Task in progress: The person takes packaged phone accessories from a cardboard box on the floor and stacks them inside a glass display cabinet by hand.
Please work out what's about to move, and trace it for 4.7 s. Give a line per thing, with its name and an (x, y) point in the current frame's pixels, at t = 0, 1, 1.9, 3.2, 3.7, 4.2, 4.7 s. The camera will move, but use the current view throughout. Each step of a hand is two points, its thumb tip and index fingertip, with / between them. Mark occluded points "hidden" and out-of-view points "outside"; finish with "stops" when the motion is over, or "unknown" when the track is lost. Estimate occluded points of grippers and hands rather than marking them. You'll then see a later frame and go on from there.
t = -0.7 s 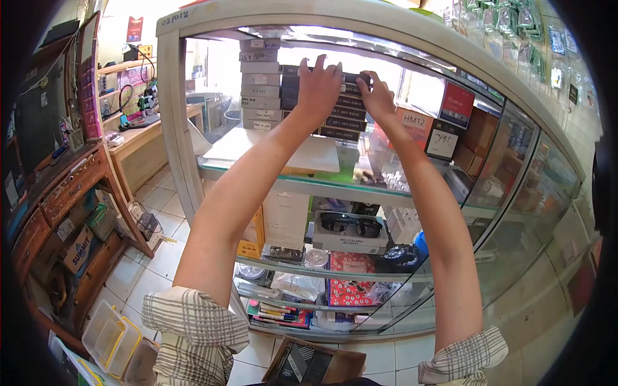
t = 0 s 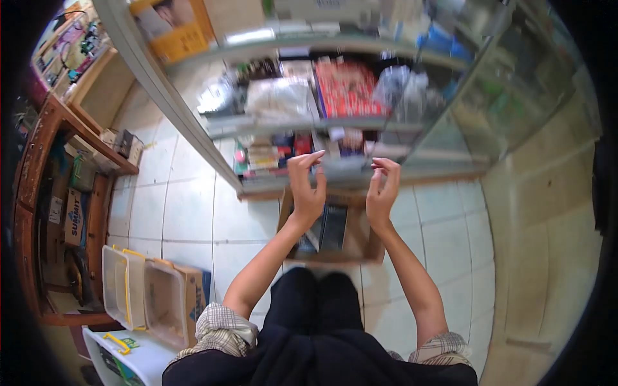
black box with diagonal silver stripes: (310, 234) (310, 234) (310, 234) (310, 234) (310, 234) (310, 219) (318, 222)
left hand: (320, 169)/(319, 151) (335, 248)/(328, 233) unknown
right hand: (378, 172)/(378, 162) (340, 234)/(348, 226) unknown

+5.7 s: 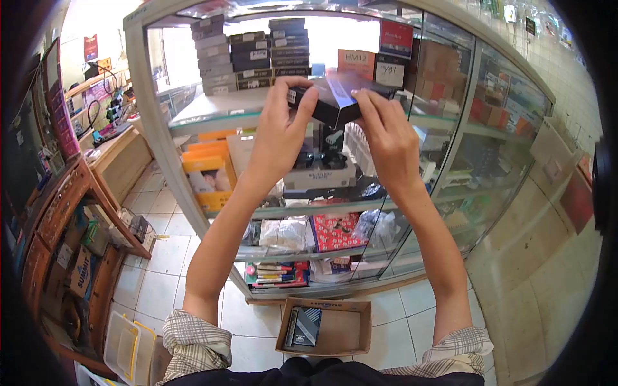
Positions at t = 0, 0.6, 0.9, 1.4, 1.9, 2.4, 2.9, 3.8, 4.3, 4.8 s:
black box with diagonal silver stripes: (338, 98) (370, 85) (373, 87) (367, 84) stops
black box with diagonal silver stripes: (306, 325) (306, 325) (306, 325) (306, 325) (306, 325) (307, 314) (307, 321) (351, 128) (353, 64) (359, 65)
left hand: (311, 91)/(311, 86) (350, 86)/(343, 83) (351, 92)/(347, 83) (321, 179)/(327, 167) (311, 322)/(309, 312) (302, 337)/(301, 322) (311, 336)/(309, 321) (309, 148)/(339, 127) (325, 81)/(331, 62) (351, 87)/(335, 69)
right hand: (366, 120)/(362, 93) (364, 96)/(364, 80) (371, 97)/(372, 88) (357, 194)/(352, 179) (331, 323)/(331, 318) (305, 335)/(313, 329) (316, 325)/(317, 324) (371, 139)/(366, 108) (368, 82)/(373, 64) (371, 76)/(376, 67)

